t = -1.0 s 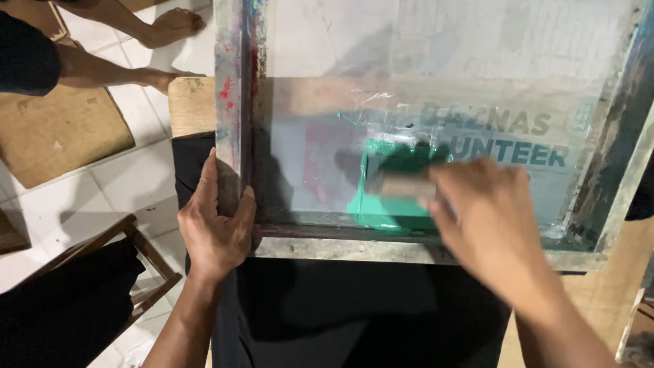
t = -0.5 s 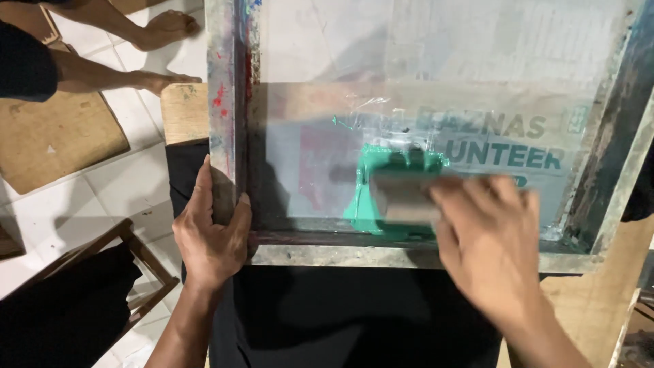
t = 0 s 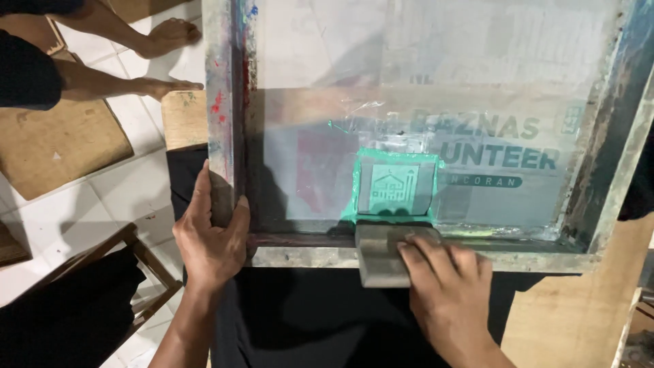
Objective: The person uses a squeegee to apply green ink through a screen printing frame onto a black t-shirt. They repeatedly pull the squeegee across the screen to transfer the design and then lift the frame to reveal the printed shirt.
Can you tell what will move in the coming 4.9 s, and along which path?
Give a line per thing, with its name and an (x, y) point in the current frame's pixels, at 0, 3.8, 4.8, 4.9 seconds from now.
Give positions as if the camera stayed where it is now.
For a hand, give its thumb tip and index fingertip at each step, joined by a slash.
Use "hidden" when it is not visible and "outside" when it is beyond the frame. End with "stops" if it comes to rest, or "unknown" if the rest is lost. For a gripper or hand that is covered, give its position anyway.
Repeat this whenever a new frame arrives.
metal screen printing frame: (431, 97) (609, 313) (415, 112) (412, 114)
left hand: (239, 204)/(207, 165) (384, 343)/(386, 303) (234, 207)/(200, 177) (233, 207)/(202, 179)
right hand: (424, 272)/(405, 242) outside (570, 196)/(618, 161) (569, 197)/(614, 166)

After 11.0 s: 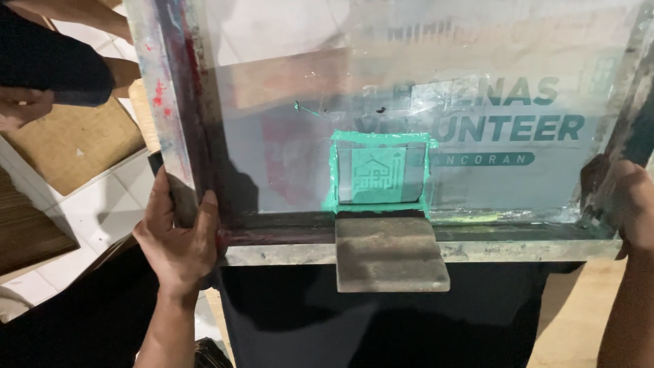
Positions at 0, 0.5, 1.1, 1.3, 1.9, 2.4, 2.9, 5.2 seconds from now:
metal screen printing frame: (401, 78) (407, 78) (408, 70) (406, 70) (418, 59) (417, 59) (418, 53) outside
small gray squeegee: (390, 252) (390, 252) (390, 252) (383, 248) (389, 163) (392, 180) (386, 246) hidden
left hand: (208, 196)/(166, 168) (213, 194)/(174, 164) (209, 191)/(173, 159) (210, 191)/(174, 157) (216, 190)/(175, 156) (216, 189)/(175, 155) (213, 190)/(173, 156) outside

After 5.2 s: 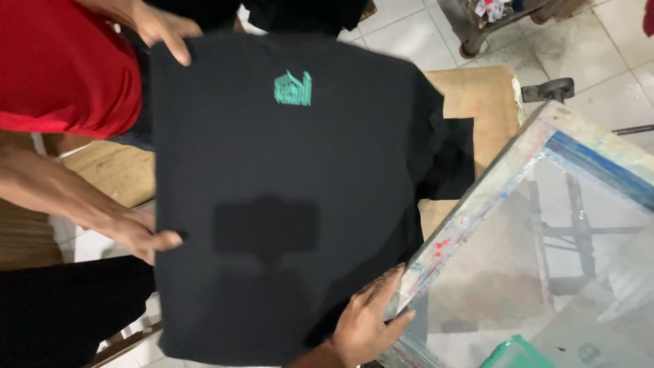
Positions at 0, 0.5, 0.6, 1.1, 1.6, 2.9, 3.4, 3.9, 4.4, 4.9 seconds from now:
metal screen printing frame: (572, 296) (484, 230) (450, 200) (359, 116) (327, 89) (325, 95) (329, 97) (333, 107) stops
left hand: (410, 311)/(401, 267) (357, 263)/(355, 221) (330, 247)/(325, 204) (227, 175)/(219, 157) (217, 150)/(197, 129) stops

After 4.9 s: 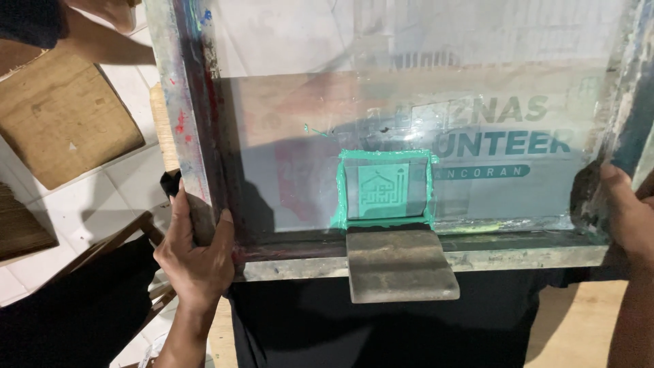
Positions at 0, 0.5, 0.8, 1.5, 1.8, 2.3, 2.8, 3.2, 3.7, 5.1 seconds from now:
metal screen printing frame: (401, 94) (403, 86) (411, 86) (406, 85) stops
small gray squeegee: (401, 265) (394, 260) (393, 232) (392, 258) (393, 258) (393, 259) (393, 259) (392, 257) (393, 257) (391, 249)
right hand: (606, 166)/(615, 168) (411, 285)/(403, 247) (429, 243)/(418, 225) (433, 277)/(402, 246) (429, 282)/(402, 246) (424, 277)/(400, 245) (420, 275)/(400, 244) (427, 275)/(401, 244) (424, 274)/(401, 245) (425, 251)/(404, 239)

